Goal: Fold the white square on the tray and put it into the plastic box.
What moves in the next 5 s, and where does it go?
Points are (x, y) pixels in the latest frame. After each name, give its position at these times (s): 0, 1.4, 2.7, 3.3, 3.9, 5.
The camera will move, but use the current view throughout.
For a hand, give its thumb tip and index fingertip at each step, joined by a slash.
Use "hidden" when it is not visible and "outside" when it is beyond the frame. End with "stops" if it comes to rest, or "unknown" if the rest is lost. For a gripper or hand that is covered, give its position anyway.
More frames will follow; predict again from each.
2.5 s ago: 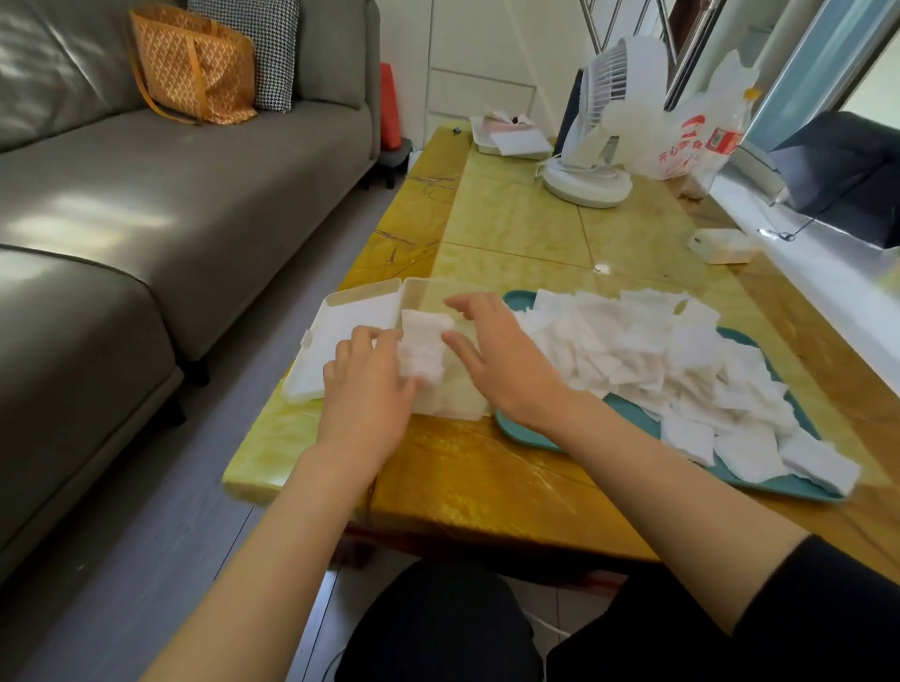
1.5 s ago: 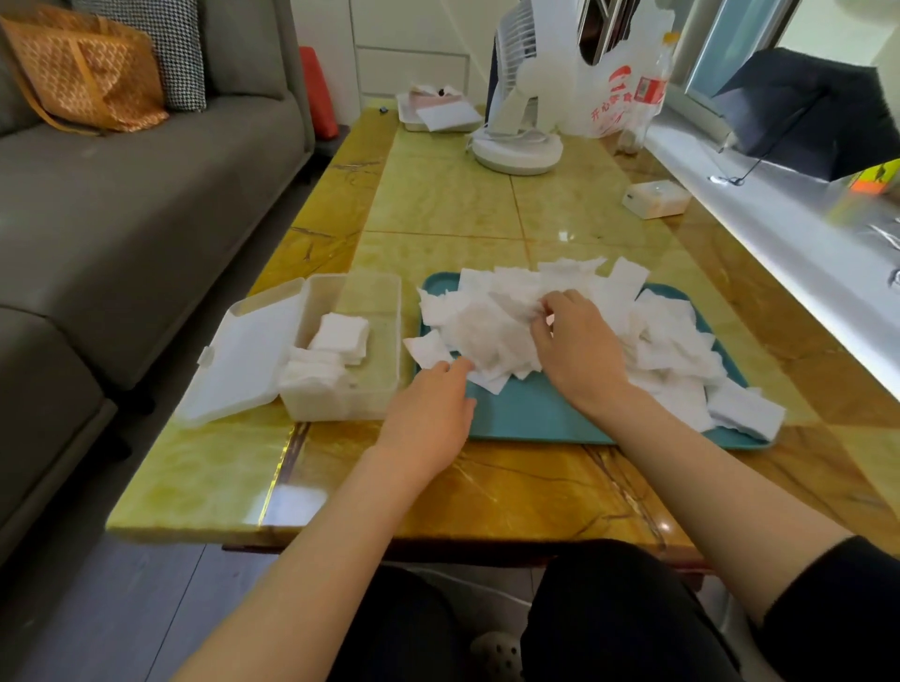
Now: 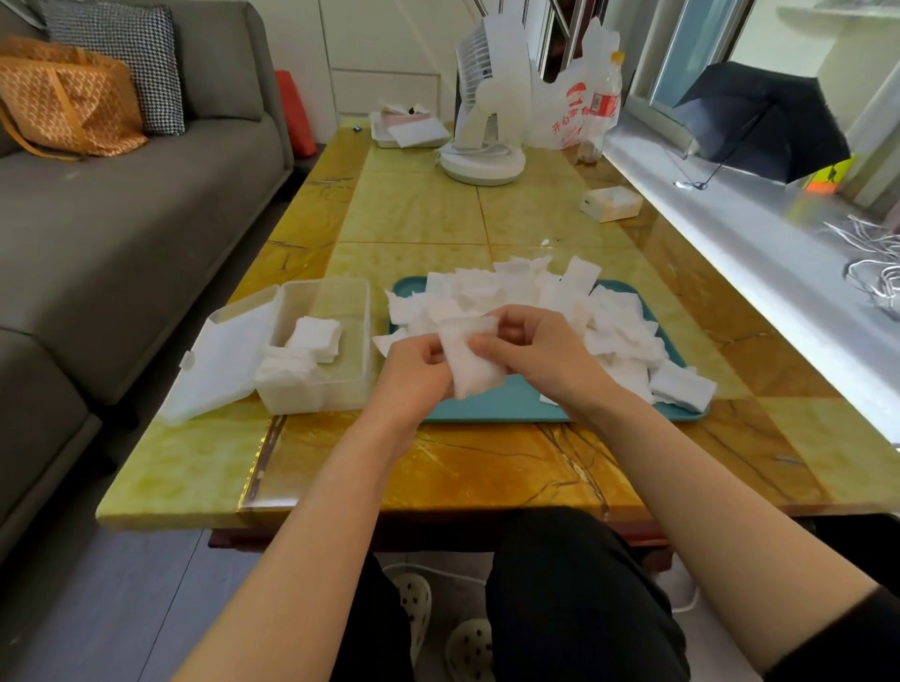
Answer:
stack of white cotton squares: (471, 354) (356, 310) (462, 319) (457, 313) (387, 314) (394, 312)
white cotton square: hidden (413, 337) (476, 319) hidden hidden hidden
left hand: (466, 358)/(484, 342) (356, 310)/(362, 309) (475, 324)/(487, 311) (465, 307)/(453, 331) (381, 313)/(375, 338) (390, 308)/(385, 329)
right hand: (470, 338)/(469, 333) (413, 331)/(421, 347) (482, 301)/(483, 308) (498, 306)/(489, 293) (452, 341)/(452, 328) (422, 362)/(441, 345)

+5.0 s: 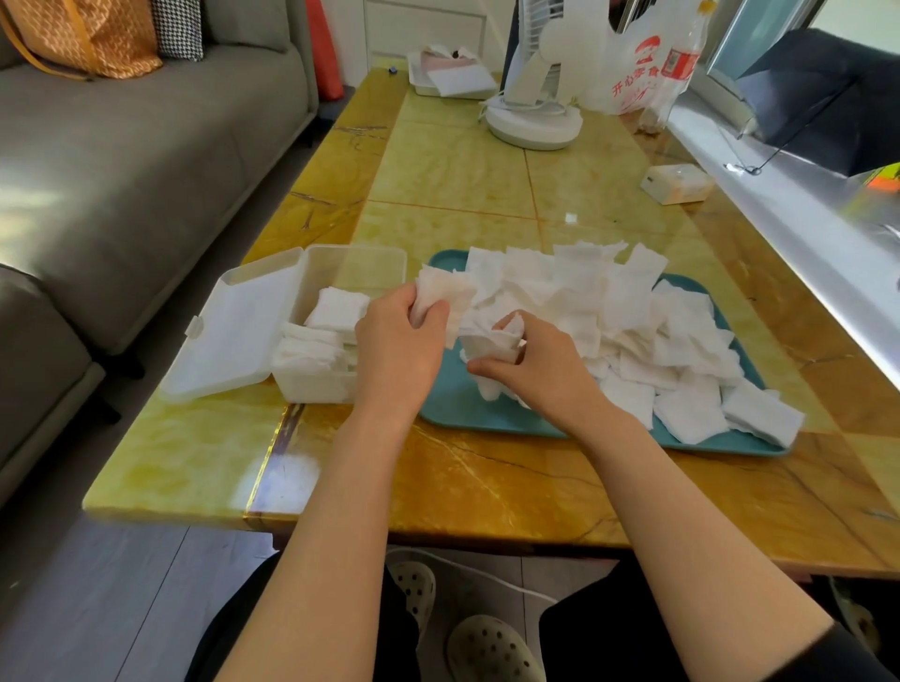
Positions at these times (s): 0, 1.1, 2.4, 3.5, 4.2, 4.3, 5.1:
stack of white cotton squares: (442, 298) (467, 334) (469, 310) (456, 300) (476, 310) (472, 310) (485, 319)
white cotton square: (492, 342) (474, 351) hidden hidden hidden hidden hidden
white cotton square: hidden hidden hidden (542, 327) (507, 309) (501, 309) hidden
left hand: (437, 293)/(427, 316) (469, 325)/(481, 332) (475, 298)/(485, 298) (457, 292)/(468, 303) (483, 293)/(510, 307) (480, 291)/(510, 305) (489, 299)/(496, 308)
right hand: (466, 359)/(489, 340) (494, 329)/(487, 337) (492, 307)/(497, 295) (536, 320)/(547, 318) (498, 312)/(494, 317) (494, 313)/(490, 315) (525, 302)/(515, 329)

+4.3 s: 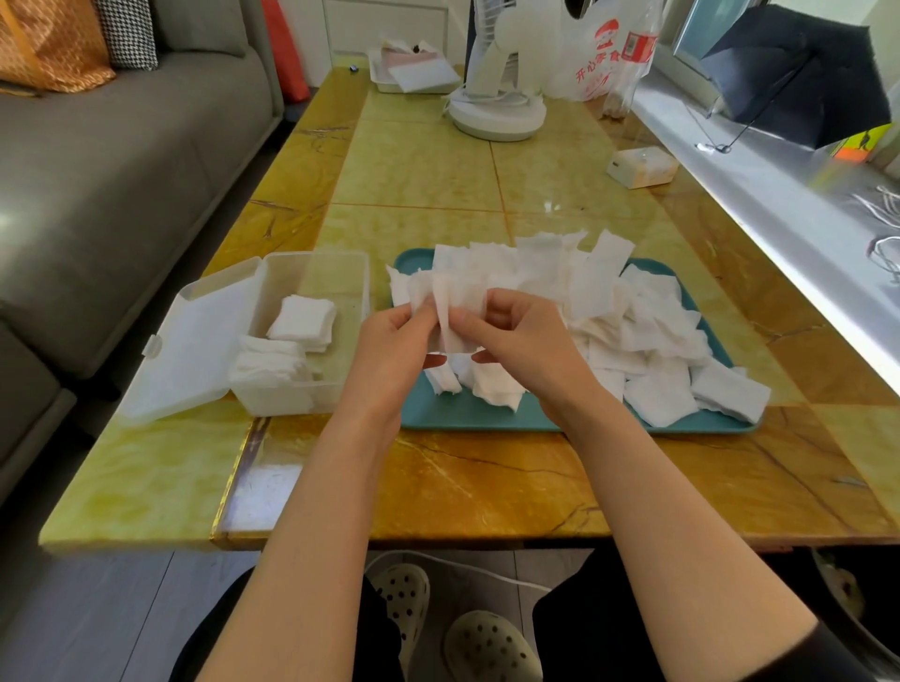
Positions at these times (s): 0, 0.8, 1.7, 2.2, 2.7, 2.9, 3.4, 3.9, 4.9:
stack of white cotton squares: (430, 309) (446, 318) (451, 324) (394, 307) (382, 316) (381, 316) (415, 317) (416, 330) (405, 320)
white cotton square: (442, 377) (442, 377) (442, 377) (438, 366) (446, 364) (453, 345) (425, 316) hidden hidden
left hand: (437, 290)/(468, 302) (446, 298)/(455, 306) (454, 302)/(452, 334) (388, 287)/(402, 304) (375, 295)/(390, 307) (371, 300)/(384, 308) (432, 311)/(437, 319) (420, 330)/(427, 337) (418, 310)/(427, 316)
right hand: (452, 311)/(450, 314) (485, 297)/(478, 326) (460, 308)/(471, 320) (423, 386)/(435, 345) (466, 356)/(463, 347) (470, 331)/(470, 336) (449, 327)/(448, 331) (443, 321)/(457, 343) (420, 339)/(428, 326)

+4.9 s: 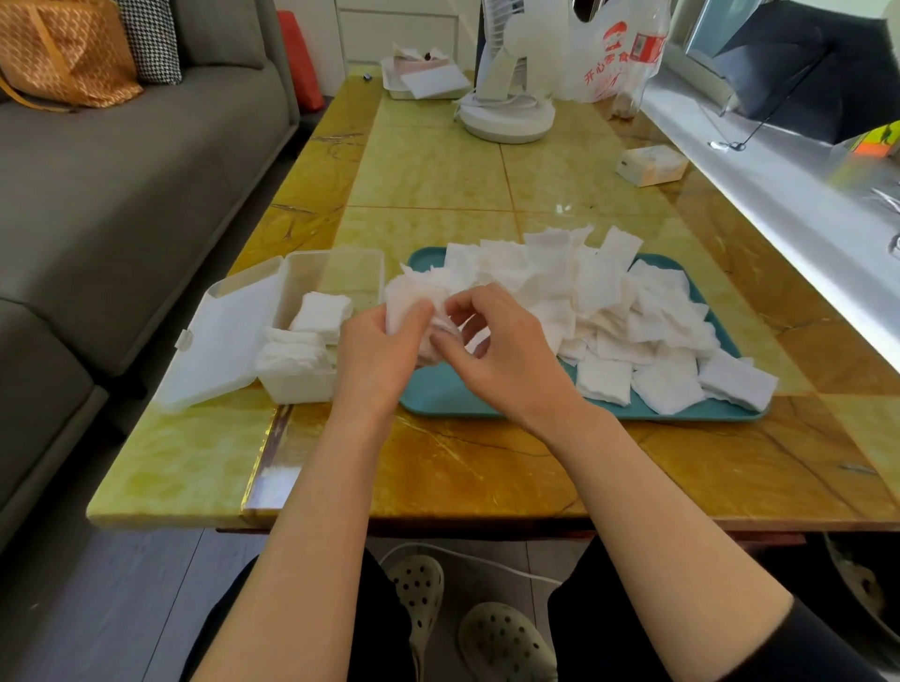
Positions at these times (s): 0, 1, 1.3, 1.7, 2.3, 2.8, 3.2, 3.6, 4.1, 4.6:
stack of white cotton squares: (419, 309) (427, 309) (438, 312) (431, 308) (421, 304) (424, 307) (435, 315) (431, 305) (454, 320) (441, 313)
left hand: (431, 300)/(439, 306) (421, 288)/(433, 302) (441, 289)/(452, 302) (448, 305)/(438, 300) (435, 297)/(431, 296) (437, 299)/(422, 295) (451, 310)/(447, 304) (425, 299)/(439, 297) (454, 283)/(478, 308) (433, 291)/(460, 309)
right hand: (433, 328)/(440, 316) (433, 314)/(451, 299) (468, 298)/(473, 308) (472, 292)/(471, 302) (438, 314)/(455, 301) (467, 283)/(475, 278) (463, 310)/(468, 331) (477, 292)/(472, 309) (468, 307)/(474, 316) (459, 314)/(459, 310)

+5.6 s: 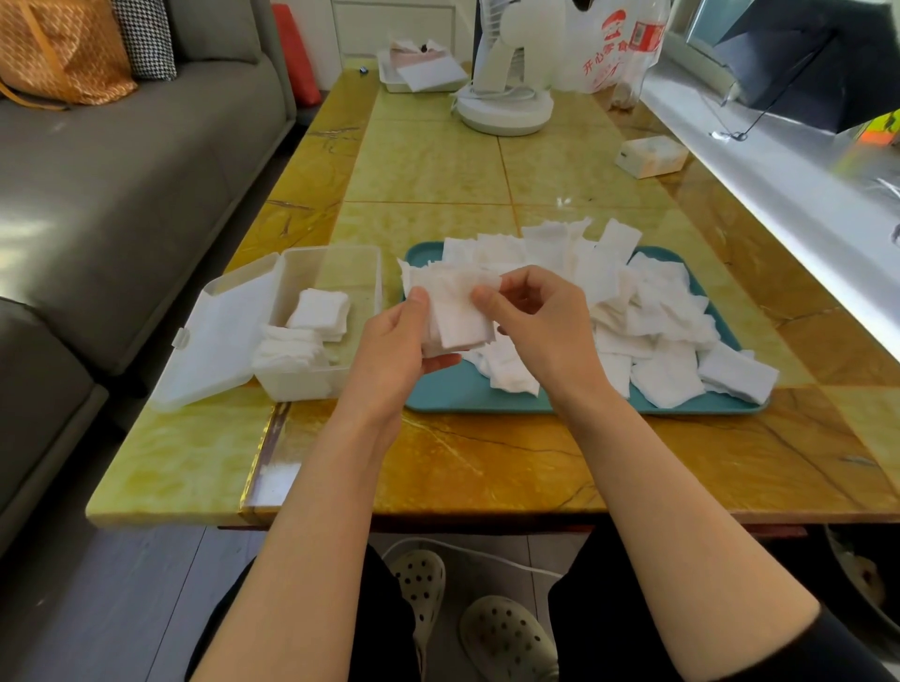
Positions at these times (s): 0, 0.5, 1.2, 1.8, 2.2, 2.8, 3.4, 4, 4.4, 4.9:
stack of white cotton squares: (454, 309) (455, 304) (442, 302) (345, 230) (357, 241) (311, 265) (293, 325) (304, 317) stops
left hand: (419, 283)/(458, 295) (413, 280)/(453, 290) (434, 308)/(448, 310) (325, 296)/(342, 272) (329, 319)/(325, 303) (318, 317)/(303, 309) (284, 362)/(291, 284) (290, 362)/(296, 310) (321, 365)/(314, 316) (371, 329)/(345, 270)
right hand: (472, 289)/(487, 295) (467, 287)/(483, 289) (444, 307)/(441, 303) (360, 232)/(367, 229) (369, 244)/(380, 246) (332, 256)/(335, 253) (309, 305)/(302, 303) (328, 294)/(310, 287) (434, 299)/(412, 299) (427, 254)/(431, 238)

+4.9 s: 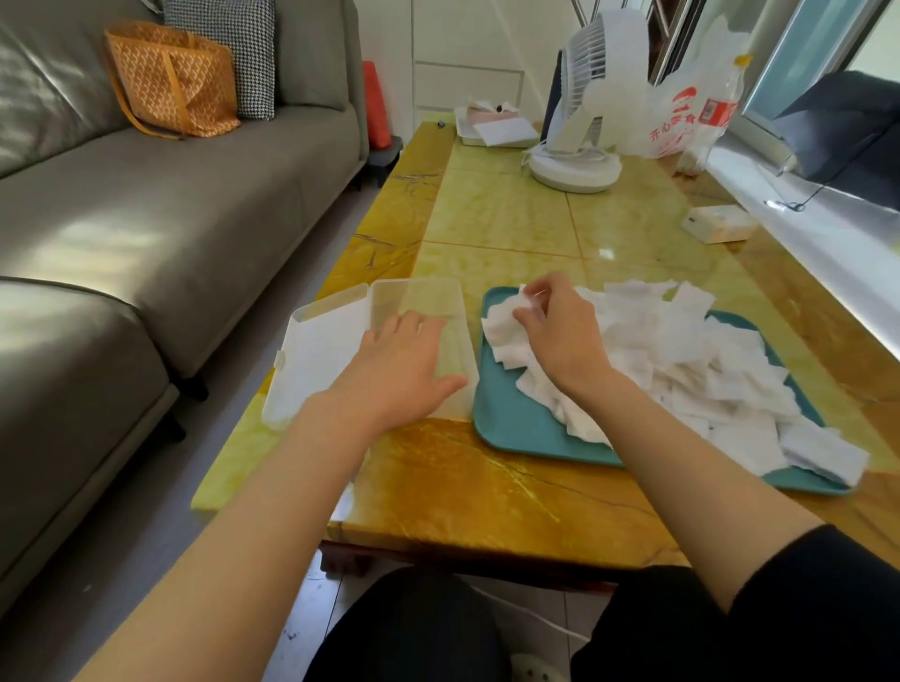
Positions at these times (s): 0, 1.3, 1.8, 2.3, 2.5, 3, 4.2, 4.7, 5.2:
white cotton square: (508, 321) (539, 346) (540, 341) (538, 344) (545, 332) (527, 343) (535, 355) stops
white cotton square: hidden hidden hidden hidden hidden (585, 390) (549, 359) hidden hidden
left hand: (467, 365)/(445, 307) (522, 349)/(517, 346) (528, 333)/(524, 333) (527, 331)/(523, 334) (547, 326)/(531, 329) (520, 336)/(518, 325) (519, 348)/(549, 347) (531, 347)/(548, 349) (527, 353)/(538, 348)
right hand: (520, 301)/(524, 286) (579, 320)/(567, 332) (567, 326)/(550, 328) (550, 329)/(540, 346) (558, 327)/(544, 330) (584, 406)/(590, 369) (555, 333)/(558, 338) (567, 386)/(581, 373) (573, 421)/(580, 390)

